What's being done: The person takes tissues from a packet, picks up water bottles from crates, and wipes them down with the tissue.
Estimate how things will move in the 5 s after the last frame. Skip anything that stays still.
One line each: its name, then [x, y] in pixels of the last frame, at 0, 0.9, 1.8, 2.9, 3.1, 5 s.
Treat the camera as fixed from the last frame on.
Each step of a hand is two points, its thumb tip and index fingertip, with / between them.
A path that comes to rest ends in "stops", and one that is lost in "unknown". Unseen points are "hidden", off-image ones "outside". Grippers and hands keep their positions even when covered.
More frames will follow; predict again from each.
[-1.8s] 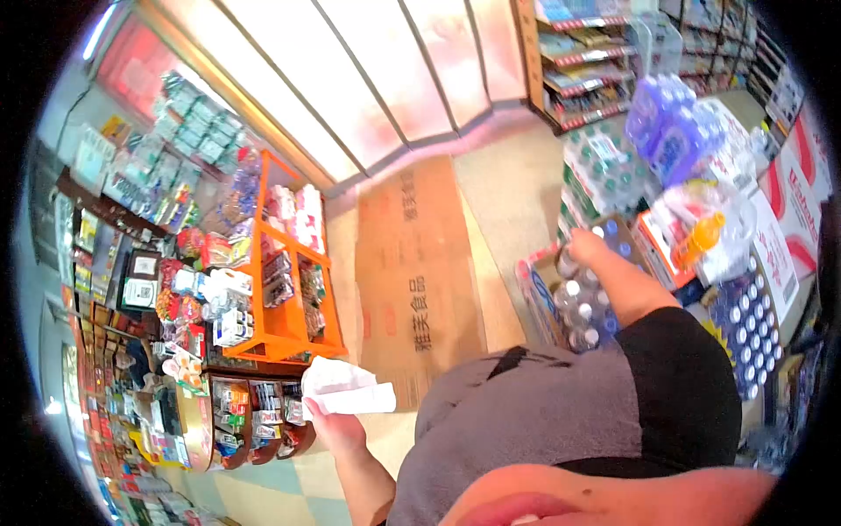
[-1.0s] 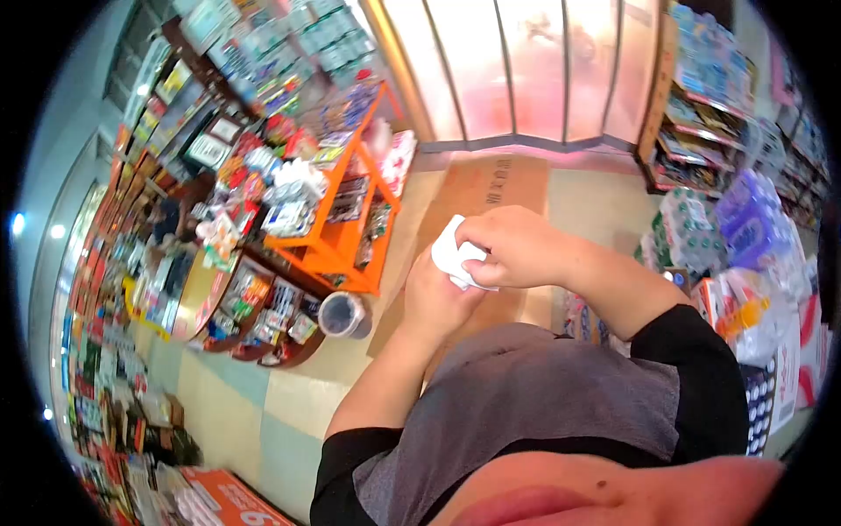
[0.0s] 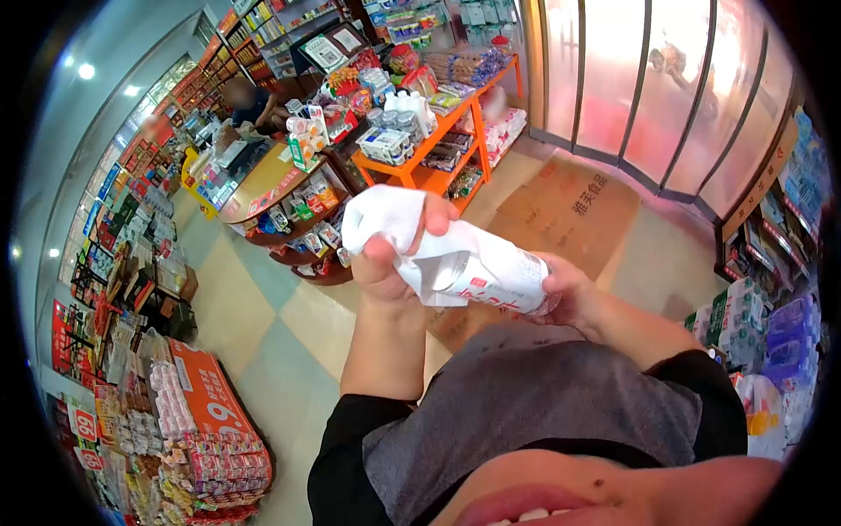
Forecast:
white tissue: [392, 230] [461, 179] [488, 179] [492, 168] [495, 167] [567, 269]
clear water bottle with white and red label: [476, 266] [516, 254] [536, 277] [527, 271] [529, 269] [702, 310]
left hand: [360, 249]/[413, 212] [393, 159]/[461, 188] [416, 171]/[478, 199] [426, 128]/[483, 178] [428, 134]/[489, 180] [531, 214]/[581, 222]
right hand: [542, 286]/[500, 263] [578, 277]/[527, 288] [604, 318]/[523, 327] [533, 367]/[546, 274] [534, 368]/[549, 275] [728, 272]/[738, 279]

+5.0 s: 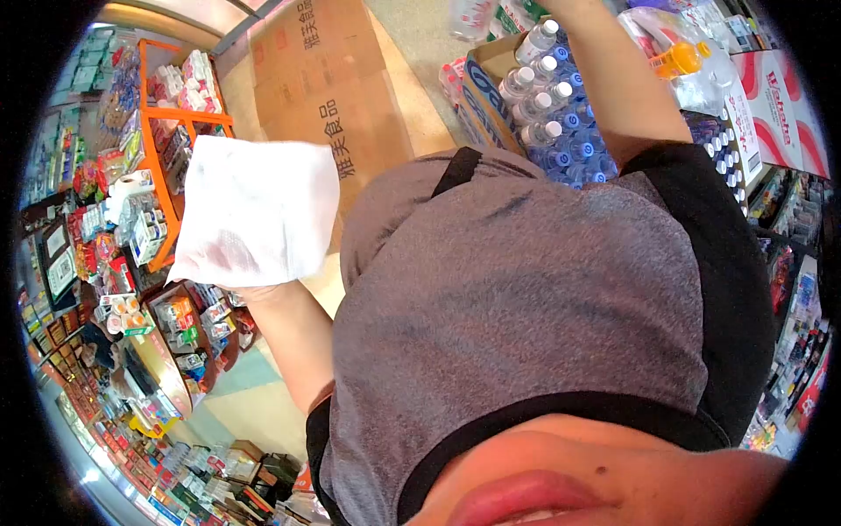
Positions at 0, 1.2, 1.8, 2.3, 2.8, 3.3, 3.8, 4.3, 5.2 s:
white tissue: [258, 210] [277, 173] [266, 177] [193, 168] [168, 323] [197, 391] [196, 442] [190, 429] [223, 486]
clear water bottle with white and red label: [473, 16] [505, 61] [505, 61] [505, 61] hidden hidden hidden hidden hidden
clear water bottle with white and red label: [535, 43] [534, 43] [534, 38] outside [178, 252] [174, 336] [197, 386] [210, 364] [221, 429]
left hand: [173, 254]/[207, 168] [188, 214]/[232, 134] [184, 216]/[224, 135] [121, 270]/[159, 111] [211, 343]/[161, 246] [165, 387]/[143, 317] [157, 428]/[132, 388] [176, 446]/[129, 381] [189, 482]/[166, 470]
right hand: outside [539, 33]/[546, 21] [543, 16]/[538, 8] outside [76, 285]/[94, 219] [89, 395]/[96, 329] [107, 373]/[55, 309] [200, 350]/[228, 363] [321, 433]/[252, 436]

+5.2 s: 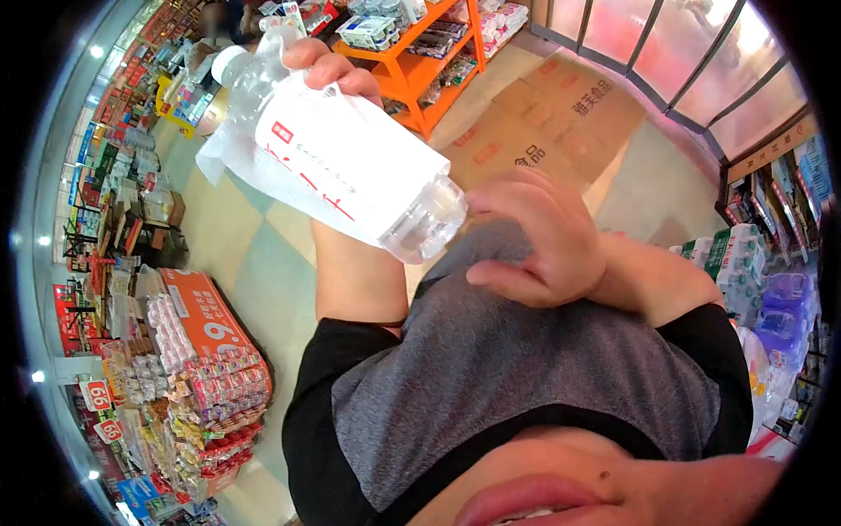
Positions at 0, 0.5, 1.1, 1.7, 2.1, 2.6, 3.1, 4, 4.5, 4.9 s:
white tissue: [263, 164] [289, 165] [290, 150] [321, 132] [397, 90] [383, 94] [387, 95] [400, 70] [415, 100] [385, 68]
clear water bottle with white and red label: [342, 151] [354, 105] [408, 117] [438, 106] hidden hidden hidden [571, 8] hidden [539, 22]
left hand: [247, 110]/[275, 68] [236, 168]/[314, 36] [233, 110]/outside [267, 76]/outside [381, 45]/[412, 32] [341, 53]/[394, 62] [354, 58]/[392, 63] [342, 48]/[395, 83] [347, 22]/[390, 63] [301, 49]/[372, 79]
right hand: [474, 275]/[473, 194] [459, 234]/[473, 142] [516, 249]/[466, 180] [560, 217]/[466, 207] [522, 194]/[532, 119] [557, 186]/[493, 177] [510, 211]/[521, 134] [572, 211]/[505, 173] [530, 196]/[544, 127] [567, 199]/[491, 202]

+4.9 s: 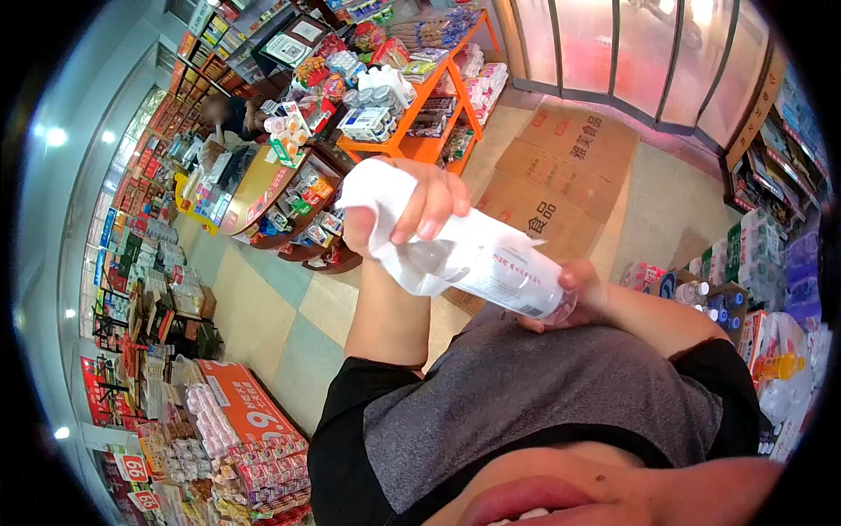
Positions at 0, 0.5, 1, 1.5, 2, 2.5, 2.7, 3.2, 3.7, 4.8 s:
white tissue: [392, 221] [499, 230] [583, 206] [645, 222] [566, 231] [445, 367] [457, 348] [555, 250] [625, 389] outside
clear water bottle with white and red label: [480, 256] [518, 198] [621, 204] [714, 244] [761, 279] hidden hidden hidden [712, 301] [712, 301]
left hand: [322, 215]/[384, 230] [503, 197]/[545, 164] [614, 245]/[610, 186] [653, 205]/[674, 217] [576, 232]/[568, 228] [452, 343]/[437, 350] [460, 337]/[451, 339] [550, 251]/[551, 227] [573, 364]/[578, 374] outside
right hand: [566, 277]/[504, 291] [584, 258]/[520, 252] [625, 207]/[642, 191] [773, 239]/[772, 225] [769, 265]/[773, 260] [710, 282]/[715, 282] [712, 290]/[715, 286] [564, 262]/[562, 231] [620, 416]/[624, 411] outside

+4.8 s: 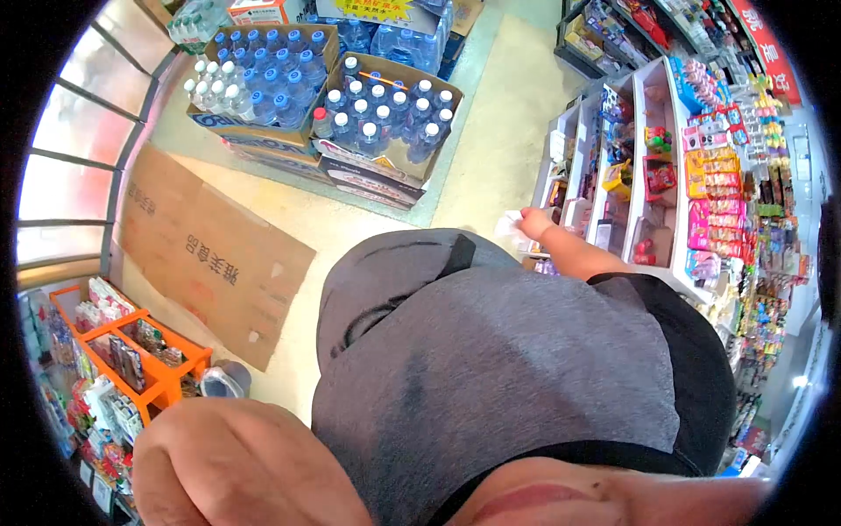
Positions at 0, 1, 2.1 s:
white tissue: [513, 226] [268, 314] [176, 283]
left hand: outside [263, 318]/[259, 307] [169, 297]/[171, 276]
right hand: [514, 224]/[519, 221] [286, 331]/[277, 319] [423, 142]/[433, 138]

